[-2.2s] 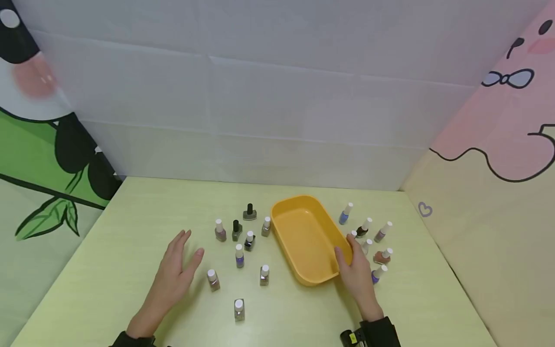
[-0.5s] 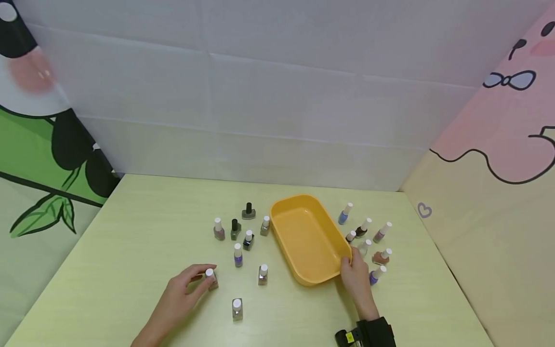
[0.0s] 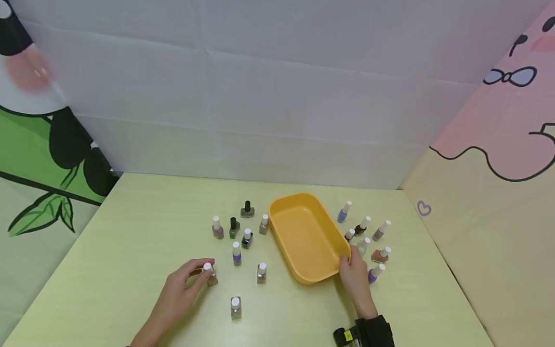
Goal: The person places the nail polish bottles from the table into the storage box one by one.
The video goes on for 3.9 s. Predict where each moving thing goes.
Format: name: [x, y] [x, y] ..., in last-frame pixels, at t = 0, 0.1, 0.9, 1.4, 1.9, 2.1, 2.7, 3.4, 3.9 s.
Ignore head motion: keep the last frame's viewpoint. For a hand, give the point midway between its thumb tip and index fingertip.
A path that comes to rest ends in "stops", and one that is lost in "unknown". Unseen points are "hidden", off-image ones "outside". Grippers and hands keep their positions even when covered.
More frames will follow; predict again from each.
dusty pink nail polish bottle with white cap: [210, 274] [210, 272] [220, 235] [256, 227] [290, 224] [295, 224] [310, 232] hidden hidden
left hand: [207, 265] [206, 263] [215, 230] [254, 223] [286, 222] [292, 223] [304, 235] [295, 251] [295, 253]

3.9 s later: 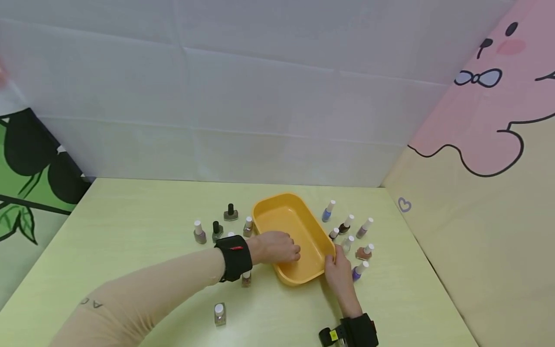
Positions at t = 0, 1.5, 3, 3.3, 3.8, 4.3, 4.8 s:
left hand: [281, 254] [286, 252] [250, 271] [242, 279] [228, 289] [223, 291] [225, 294]

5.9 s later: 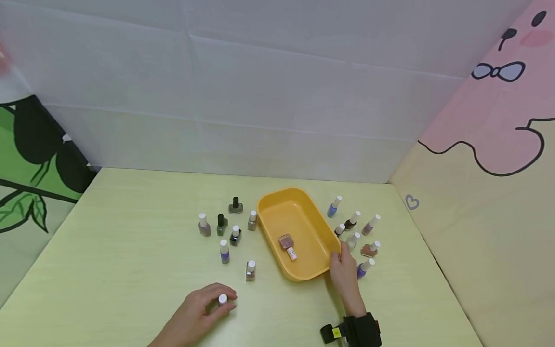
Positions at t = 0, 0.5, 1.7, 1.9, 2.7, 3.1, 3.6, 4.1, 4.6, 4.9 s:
taupe nail polish bottle with white cap: [223, 303] [221, 299] [249, 262] [261, 253] [293, 211] [298, 210] [297, 218] [300, 232] [297, 236] [297, 238]
left hand: [229, 301] [228, 298] [253, 263] [264, 254] [288, 216] [291, 214] [288, 221] [286, 231] stops

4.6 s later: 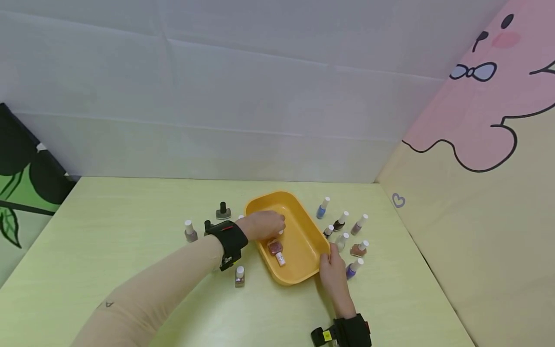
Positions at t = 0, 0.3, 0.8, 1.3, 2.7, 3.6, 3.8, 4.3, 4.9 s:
left hand: [270, 233] [272, 234] [272, 235] [273, 231] [253, 247] [244, 266] [245, 268] [241, 268] [239, 272]

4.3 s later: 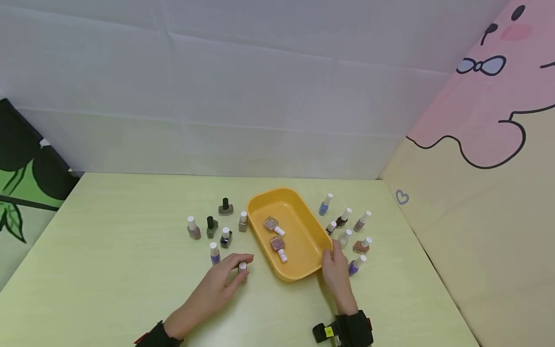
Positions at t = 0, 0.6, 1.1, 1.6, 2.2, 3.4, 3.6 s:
mauve-brown nail polish bottle with white cap: [243, 272] [243, 272] [243, 273] [246, 264] [248, 225] [287, 176] [291, 183]
left hand: [244, 264] [241, 269] [243, 267] [246, 260] [248, 223] [290, 174] [292, 181]

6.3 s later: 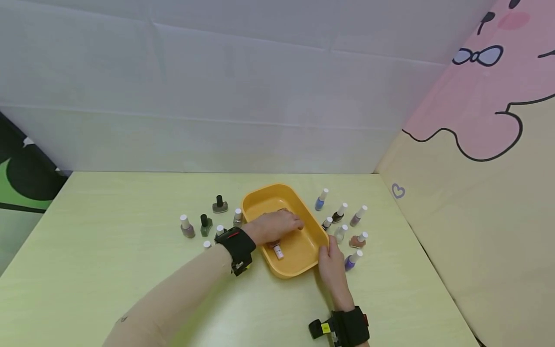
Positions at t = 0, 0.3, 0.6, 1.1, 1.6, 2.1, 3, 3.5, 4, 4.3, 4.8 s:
left hand: [287, 227] [288, 221] [281, 217] [260, 209] [253, 220] [250, 227] [254, 221] stops
right hand: [314, 239] [314, 238] [314, 239] [314, 238] [314, 238] [314, 238] [315, 236] [325, 237] [338, 242] [340, 247] [342, 248]

